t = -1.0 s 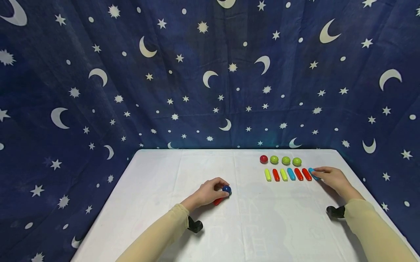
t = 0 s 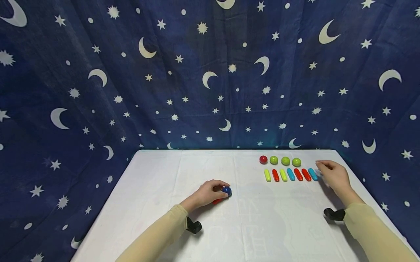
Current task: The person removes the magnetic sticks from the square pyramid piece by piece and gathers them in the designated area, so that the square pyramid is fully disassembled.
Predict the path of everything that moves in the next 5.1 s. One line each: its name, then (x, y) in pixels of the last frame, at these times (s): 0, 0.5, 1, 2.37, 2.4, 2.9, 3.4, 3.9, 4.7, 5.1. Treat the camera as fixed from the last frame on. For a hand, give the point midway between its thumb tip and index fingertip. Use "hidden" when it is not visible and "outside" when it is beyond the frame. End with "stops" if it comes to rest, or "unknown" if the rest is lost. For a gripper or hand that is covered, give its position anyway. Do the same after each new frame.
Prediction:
dark blue magnetic ball: (227, 191) (229, 195) (229, 195) (260, 169) (264, 166) (309, 157) (307, 159) stops
left hand: (230, 192) (229, 195) (222, 197) stops
right hand: (321, 163) (251, 179) (230, 195) (263, 169) (267, 167) (313, 156) (312, 159) (312, 161) (313, 162) (316, 159)

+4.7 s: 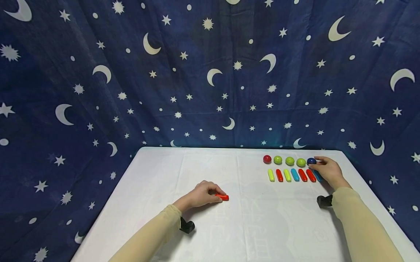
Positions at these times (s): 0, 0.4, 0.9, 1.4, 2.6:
red magnetic stick: (223, 197) (223, 197) (224, 196) (232, 195) (258, 175)
left hand: (225, 200) (225, 200) (225, 199) (233, 196) (258, 178)
right hand: (318, 163) (322, 160) (325, 150) (295, 166) (285, 198)

